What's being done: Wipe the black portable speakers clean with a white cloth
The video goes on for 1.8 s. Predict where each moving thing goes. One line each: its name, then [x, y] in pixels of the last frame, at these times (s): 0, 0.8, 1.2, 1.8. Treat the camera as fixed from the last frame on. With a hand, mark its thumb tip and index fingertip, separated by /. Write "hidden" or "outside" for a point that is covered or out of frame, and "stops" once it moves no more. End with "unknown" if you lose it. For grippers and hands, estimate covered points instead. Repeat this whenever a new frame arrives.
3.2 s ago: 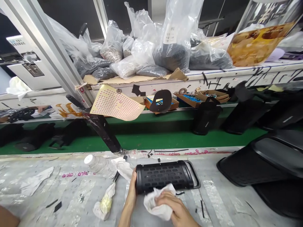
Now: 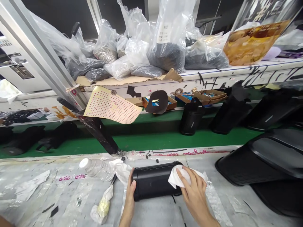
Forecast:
white wiping cloth: [182, 177] [185, 195] [186, 196] [198, 181]
right hand: [186, 182]/[176, 171] [185, 181]/[179, 172] [187, 180]/[179, 171] [195, 163]/[190, 157]

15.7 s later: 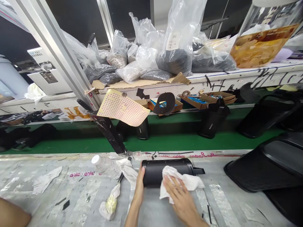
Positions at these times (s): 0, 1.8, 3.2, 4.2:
white wiping cloth: [178, 181] [182, 173] stops
right hand: [176, 197]/[163, 181] [164, 177]/[165, 162] stops

